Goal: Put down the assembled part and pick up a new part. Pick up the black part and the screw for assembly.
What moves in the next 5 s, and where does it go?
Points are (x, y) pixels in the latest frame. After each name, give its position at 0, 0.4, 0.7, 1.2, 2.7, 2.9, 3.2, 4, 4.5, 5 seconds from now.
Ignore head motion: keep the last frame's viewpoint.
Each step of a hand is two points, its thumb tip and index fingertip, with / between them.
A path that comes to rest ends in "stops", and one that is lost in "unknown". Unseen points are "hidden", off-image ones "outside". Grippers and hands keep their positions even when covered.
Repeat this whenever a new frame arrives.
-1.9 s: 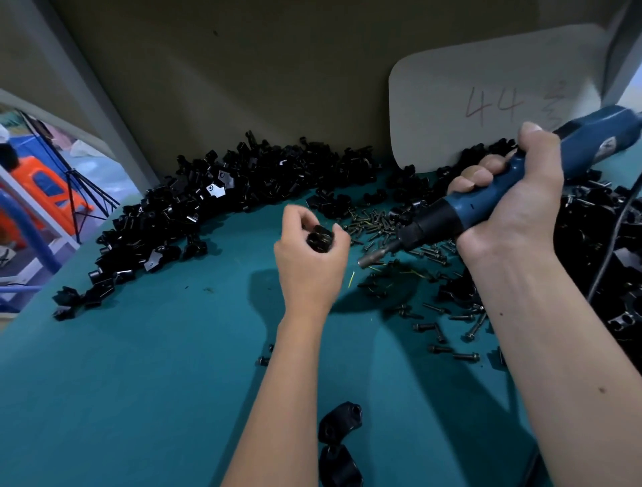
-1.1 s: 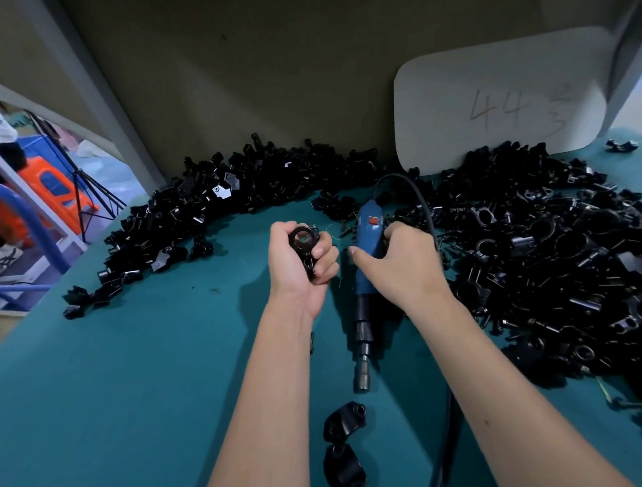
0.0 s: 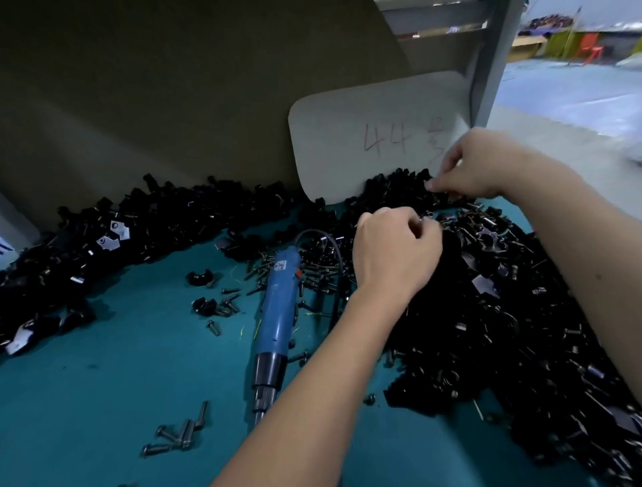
black clamp body: hidden hidden hidden hidden hidden (214, 229) (231, 264) (228, 279) stops
black half clamp: hidden hidden hidden hidden (275, 227) (274, 243) (262, 254) (256, 266) (243, 271) hidden
left hand: (429, 215)/(419, 245) (362, 210)/(355, 211) (356, 209)/(348, 208) (248, 252)/(237, 235) (242, 244)/(233, 230) (227, 226)/(220, 227) (208, 245)/(239, 240) (241, 279)/(235, 260) (249, 279)/(252, 267) (224, 274)/(233, 262)
right hand: (424, 187)/(446, 189) (392, 198)/(373, 183) (375, 207)/(379, 196) (351, 180)/(362, 182) (262, 233)/(258, 217) (272, 252)/(267, 243) (262, 258)/(253, 236) (264, 263)/(267, 247) (234, 263)/(239, 264) (239, 262)/(246, 264)

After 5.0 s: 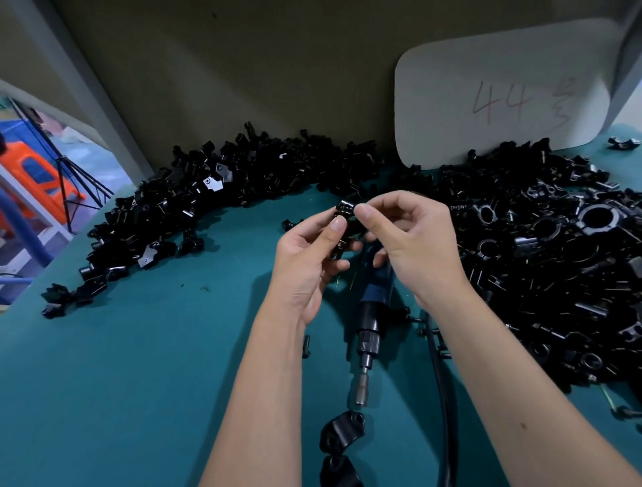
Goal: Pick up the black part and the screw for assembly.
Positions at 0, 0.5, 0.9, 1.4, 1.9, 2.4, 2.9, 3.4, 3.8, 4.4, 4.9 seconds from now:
black clamp body: (342, 223) (331, 223) (344, 224) (374, 224) (351, 224) (323, 219) (340, 231) (351, 230) (348, 236) (282, 232) (295, 240)
small dark screw: hidden hidden hidden hidden hidden hidden (345, 218) (357, 209) (319, 210) (274, 212) (295, 223)
left hand: (344, 219)/(349, 210) (325, 221)/(335, 218) (339, 223)/(346, 219) (370, 218)/(373, 214) (350, 217)/(345, 213) (320, 214)/(317, 207) (338, 233)/(334, 217) (350, 231)/(350, 219) (357, 241)/(354, 226) (278, 223)/(279, 228) (313, 245)/(307, 241)
right hand: (358, 209)/(362, 213) (342, 226)/(347, 213) (355, 231)/(363, 216) (388, 228)/(394, 213) (411, 245)/(401, 239) (411, 212)/(408, 204) (348, 207)/(353, 209) (363, 206)/(368, 214) (356, 215)/(382, 238) (353, 240)/(344, 242) (369, 233)/(369, 234)

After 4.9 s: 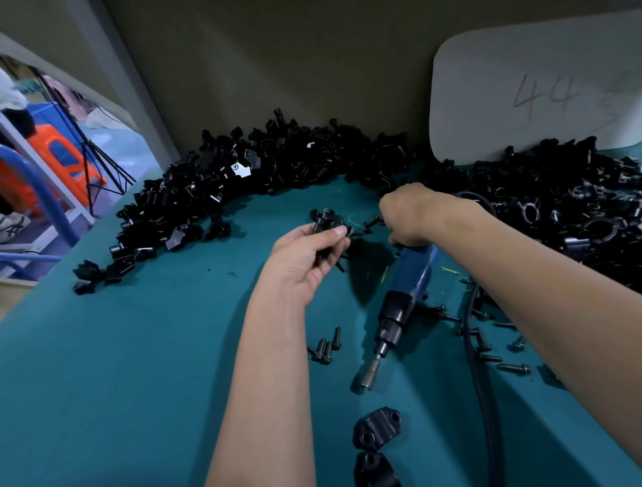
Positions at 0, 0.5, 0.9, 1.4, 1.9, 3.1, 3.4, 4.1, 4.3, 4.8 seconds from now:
black clamp body: (327, 229) (332, 230) (352, 230) (373, 233) (379, 234) (373, 228) (380, 226) (391, 215) (387, 219) (383, 225)
small dark screw: (328, 212) (328, 213) (349, 208) (369, 208) hidden hidden hidden hidden hidden hidden
left hand: (346, 235)/(338, 231) (346, 233)/(341, 231) (363, 231)/(364, 225) (382, 233)/(389, 225) (388, 207)/(409, 210) (373, 196)/(395, 207) (377, 194)/(391, 202) (402, 217)/(395, 196) (403, 225)/(390, 201) (399, 233)/(383, 217)
right hand: (400, 227)/(403, 227) (394, 230)/(385, 233) (383, 208)/(389, 202) (394, 210)/(395, 215) (387, 209)/(396, 214) (393, 200)/(387, 205) (392, 198)/(400, 210) (407, 206)/(400, 193) (401, 209)/(406, 218) (399, 211)/(404, 229)

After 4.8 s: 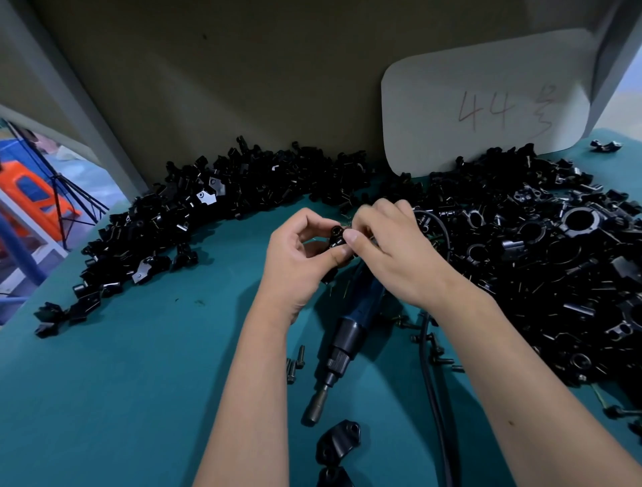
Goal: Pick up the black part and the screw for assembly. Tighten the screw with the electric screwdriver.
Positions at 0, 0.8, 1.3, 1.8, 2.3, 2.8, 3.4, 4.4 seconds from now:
blue electric screwdriver: (358, 311) (358, 311) (358, 311) (357, 307) (390, 217) (460, 198) (464, 198) (458, 197)
black clamp body: (336, 244) (323, 240) (332, 235) (311, 244) (300, 259) (314, 280) (320, 289) (319, 289)
left hand: (351, 250)/(336, 236) (334, 223)/(331, 219) (326, 212)/(323, 240) (307, 228)/(306, 247) (306, 241)/(297, 260) (321, 270)/(306, 279) (328, 281)/(315, 283) (328, 275)/(313, 284)
right hand: (349, 230)/(356, 246) (336, 233)/(342, 228) (331, 239)/(347, 247) (349, 234)/(402, 229) (386, 183)/(394, 192) (448, 138)/(458, 159) (436, 169)/(461, 169) (428, 173)/(449, 175)

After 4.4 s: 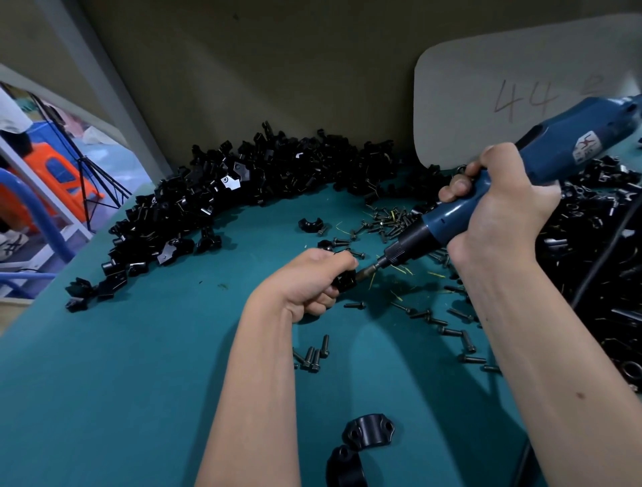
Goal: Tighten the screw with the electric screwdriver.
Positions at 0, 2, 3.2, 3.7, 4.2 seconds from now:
black clamp body: (344, 279) hidden hidden (352, 260) (352, 260)

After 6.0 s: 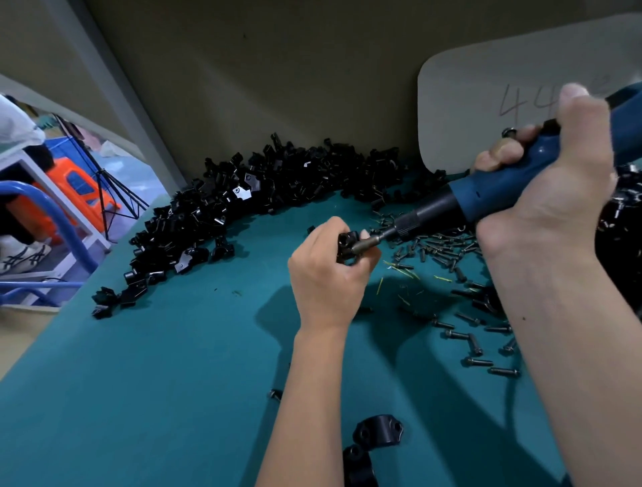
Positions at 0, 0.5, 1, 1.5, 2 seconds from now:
blue electric screwdriver: (510, 194) (499, 185) (409, 250) (384, 283) (384, 283)
black clamp body: (347, 246) (352, 254) (325, 258) (382, 231) outside
left hand: (357, 232)/(341, 253) (371, 254)/(348, 265) (321, 227)/(324, 261) (363, 196)/(364, 226) outside/(619, 204)

